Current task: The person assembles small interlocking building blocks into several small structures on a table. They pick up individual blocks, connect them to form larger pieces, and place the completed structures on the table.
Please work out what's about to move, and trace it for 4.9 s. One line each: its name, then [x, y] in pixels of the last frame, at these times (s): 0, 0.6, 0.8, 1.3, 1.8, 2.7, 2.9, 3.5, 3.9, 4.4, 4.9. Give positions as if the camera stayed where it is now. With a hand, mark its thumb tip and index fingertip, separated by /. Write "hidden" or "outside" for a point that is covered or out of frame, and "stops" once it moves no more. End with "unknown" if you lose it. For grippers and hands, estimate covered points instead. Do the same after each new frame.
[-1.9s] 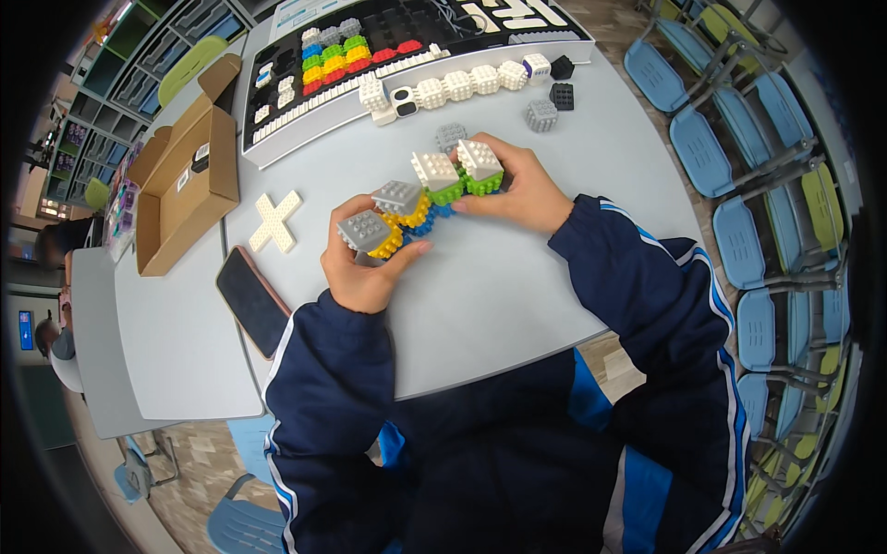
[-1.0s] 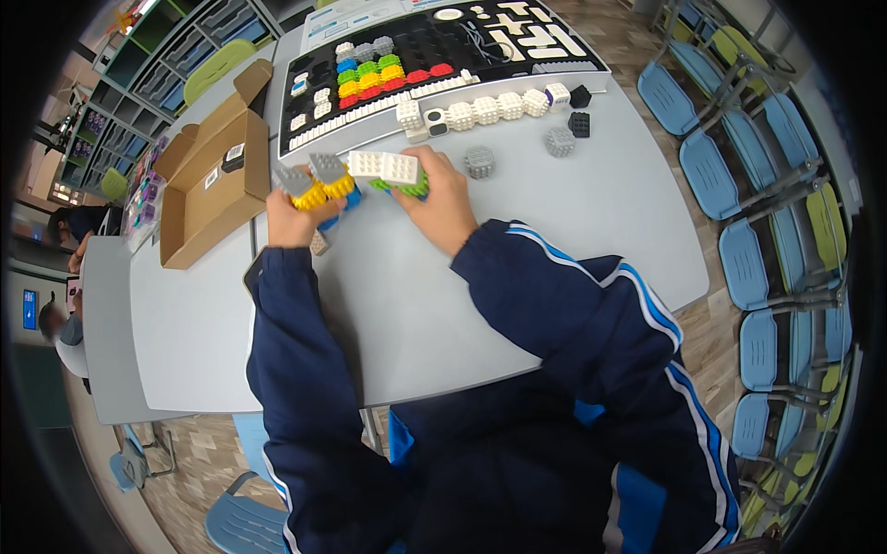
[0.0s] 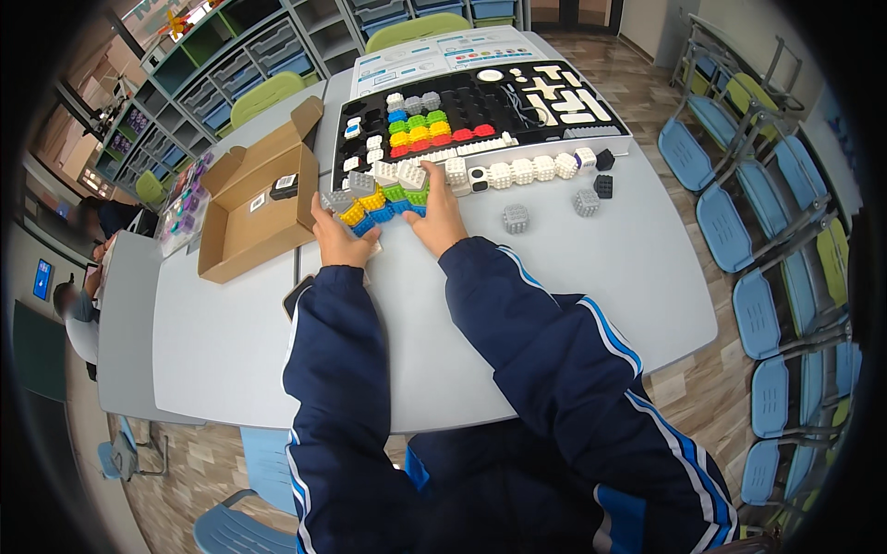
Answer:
multicolored block structure: [377, 198] [382, 204] [387, 197] [384, 192] [384, 192] [416, 183] stops
white cross-shaped plate: [374, 249] [374, 249] [374, 249] [374, 249] [374, 249] [406, 241] stops
smartphone in pink case: [295, 296] [295, 296] [295, 296] [295, 296] [295, 296] [295, 296] [295, 296] [304, 316] [294, 319] [307, 316] [307, 316]
white joint block with blue face: [457, 175] [457, 175] [457, 175] [457, 175] [457, 175] [457, 175] [457, 175] [457, 175] [457, 175] [457, 175] [440, 173]
left hand: [373, 228]/[323, 196] [405, 251]/[363, 224] [405, 249]/[375, 218] [402, 243]/[371, 213] [401, 243]/[365, 217] [432, 281]/[412, 243] [428, 284]/[408, 243] [356, 296]/[331, 268] [339, 298]/[312, 276] [446, 198]/[438, 157] [435, 191]/[439, 163]
right hand: [407, 212]/[424, 164] [418, 253]/[430, 208] [411, 252]/[415, 219] [409, 239]/[412, 206] [410, 239]/[411, 204] [529, 250]/[517, 231] [526, 232]/[513, 212] [516, 245]/[499, 224] [513, 246]/[499, 226] [511, 246]/[499, 219] [513, 234]/[500, 218]

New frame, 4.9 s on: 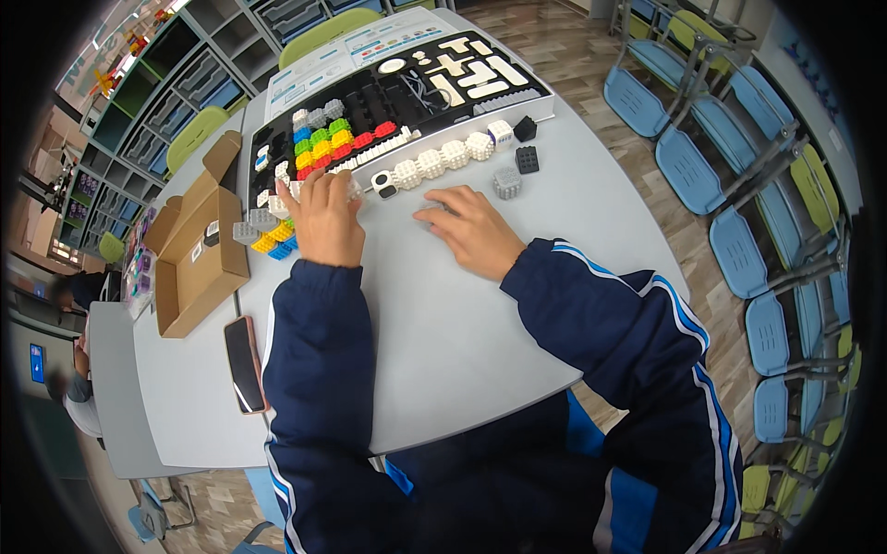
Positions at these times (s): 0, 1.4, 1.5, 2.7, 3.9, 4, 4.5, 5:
white joint block with blue face: [349, 186] [428, 264] [428, 266] [427, 265] [426, 267] [427, 269] [445, 278] [450, 276]
left hand: [352, 204]/[347, 175] [437, 299]/[406, 254] [438, 303]/[409, 257] [435, 297]/[419, 260] [435, 297]/[398, 241] [436, 299]/[403, 242] [453, 306]/[418, 237] [454, 306]/[434, 249]
right hand: [442, 232]/[422, 218] [442, 247]/[430, 230] [441, 246]/[428, 233] [432, 255]/[411, 227] [436, 249]/[414, 239] [437, 248]/[416, 239] [448, 250]/[441, 243] [429, 122]/[444, 120]

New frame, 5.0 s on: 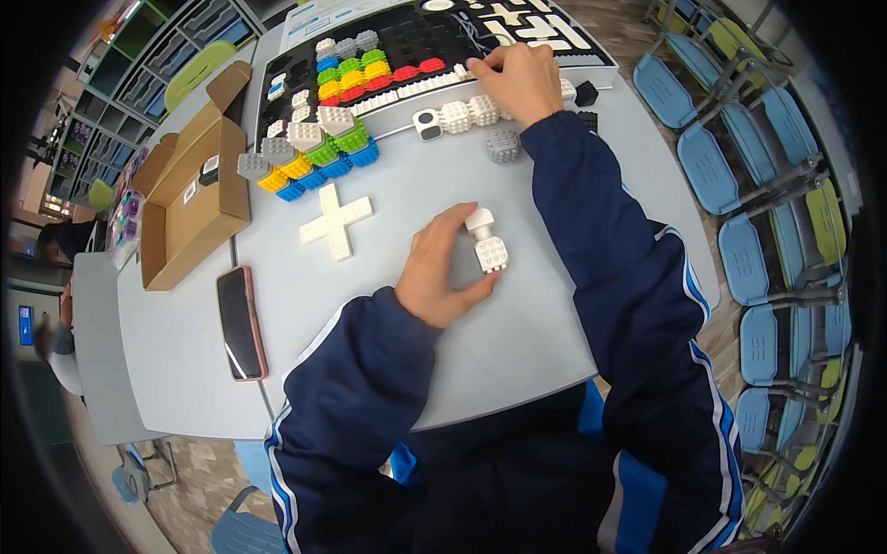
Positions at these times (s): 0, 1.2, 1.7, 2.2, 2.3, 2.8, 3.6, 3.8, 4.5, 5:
white joint block with blue face: [486, 240] [483, 240] [484, 238] [485, 239] [486, 239] [489, 246] [503, 246] [496, 249] [510, 295] [488, 259]
small white connector plate: hidden [477, 104] [494, 247] [494, 250] [495, 252] [496, 270] [509, 278] [501, 278] [488, 284] [478, 287]
left hand: [486, 274]/[471, 206] [486, 273]/[471, 207] [486, 275]/[473, 208] [489, 273]/[482, 226] [489, 272]/[483, 234] [485, 280]/[488, 248] [501, 293]/[475, 231] [502, 307]/[485, 220] [482, 291]/[483, 252] [489, 292]/[471, 233]
right hand: [470, 68]/[484, 68] [498, 106]/[502, 109] [510, 245]/[510, 246] [504, 246]/[505, 234] [499, 250]/[502, 226] [500, 274]/[479, 216] [510, 289]/[525, 208] [503, 293]/[534, 235] [503, 308]/[496, 250] [488, 307]/[478, 234]

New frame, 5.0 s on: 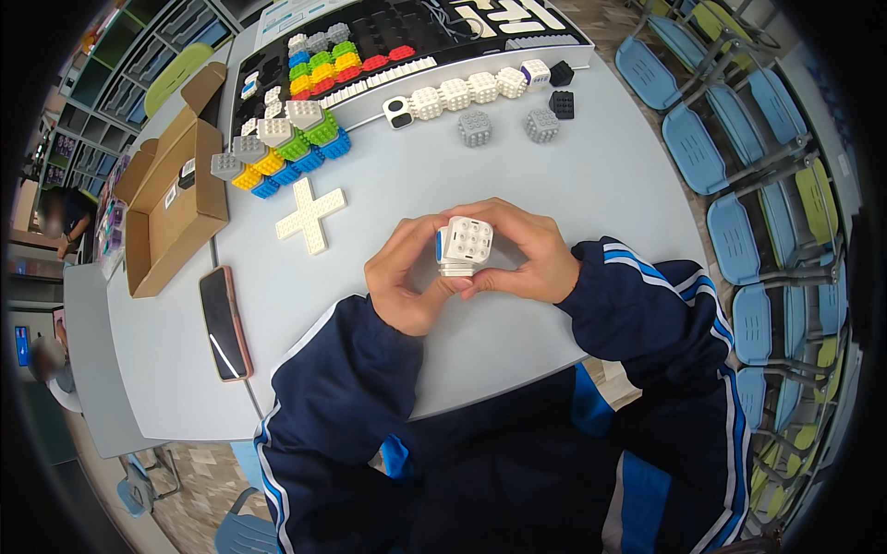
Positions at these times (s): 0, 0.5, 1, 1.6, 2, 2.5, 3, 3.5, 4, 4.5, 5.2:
white joint block with blue face: [464, 244] [459, 207] [467, 206] [417, 206] [407, 206] [414, 218] [407, 218] [412, 219] [411, 217] [415, 221] [436, 223]
small white connector plate: [456, 273] [456, 241] [470, 238] [435, 231] [425, 218] [435, 224] [435, 228] [440, 232] [437, 232] [441, 237] [462, 234]
white studded cube: [510, 83] [510, 83] [510, 83] [510, 83] [510, 85] [532, 81] [462, 222] [464, 220] [460, 228] [462, 236] [481, 248]
left hand: [468, 278]/[447, 218] [470, 251]/[455, 209] [458, 246]/[447, 202] [412, 206]/[438, 195] [394, 195]/[440, 203] [392, 202]/[439, 210] [409, 220]/[431, 208] [409, 220]/[433, 214] [407, 214]/[433, 215] [424, 225]/[434, 212] [421, 240]/[428, 192]
right hand: [467, 293]/[453, 219] [462, 269]/[462, 209] [474, 256]/[461, 202] [518, 141]/[522, 112] [510, 109]/[519, 78] [522, 104]/[533, 80] [474, 251]/[460, 200] [470, 257]/[459, 205] [470, 262]/[457, 209] [471, 272]/[463, 223] [455, 297]/[440, 191]

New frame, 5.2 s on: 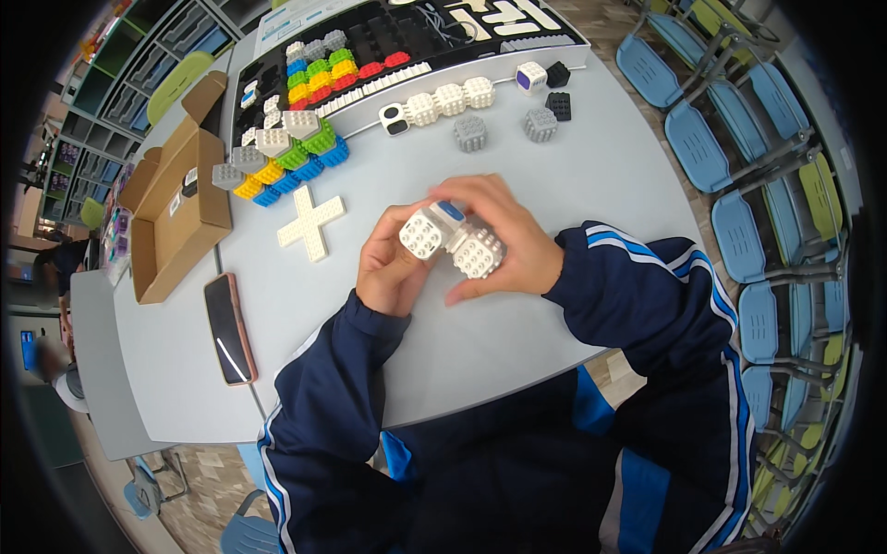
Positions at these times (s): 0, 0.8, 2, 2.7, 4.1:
white joint block with blue face: [432, 229] [440, 228] [455, 195] [452, 192] [445, 209]
small white connector plate: [459, 240] [465, 238] [437, 207] [438, 208] [431, 223]
white studded cube: [477, 253] [472, 255] [418, 214] [422, 219] [412, 231]
left hand: [418, 246]/[425, 198] [484, 283]/[439, 192] [426, 236]/[412, 195] [437, 244]/[420, 183] [435, 242]/[427, 206]
right hand: [453, 302]/[435, 197] [453, 268]/[447, 203] [466, 221]/[455, 178] [464, 211]/[450, 167] [460, 229]/[447, 189]

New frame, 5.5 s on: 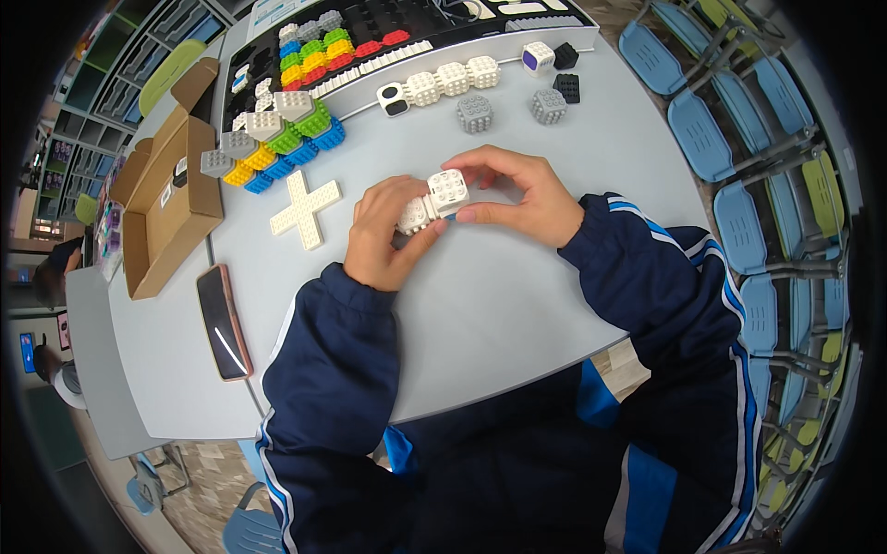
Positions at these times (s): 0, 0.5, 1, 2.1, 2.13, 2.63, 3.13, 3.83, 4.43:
black studded wedge block: [567, 89] [567, 89] [567, 87] [529, 109] [517, 121] [462, 172] [452, 183] [453, 177] [449, 186]
left hand: [438, 227]/[426, 191] [433, 227]/[421, 188] [437, 233]/[420, 176] [450, 219]/[424, 161] [452, 217]/[426, 161] [453, 214]/[432, 178] [452, 215]/[434, 172] stops
right hand: [464, 218]/[450, 171] [498, 163]/[493, 124] [573, 75]/[576, 71] [550, 90]/[525, 78] [532, 106]/[506, 93] [476, 198]/[459, 148] [468, 212]/[448, 156] [468, 204]/[451, 148] [468, 211]/[445, 158]

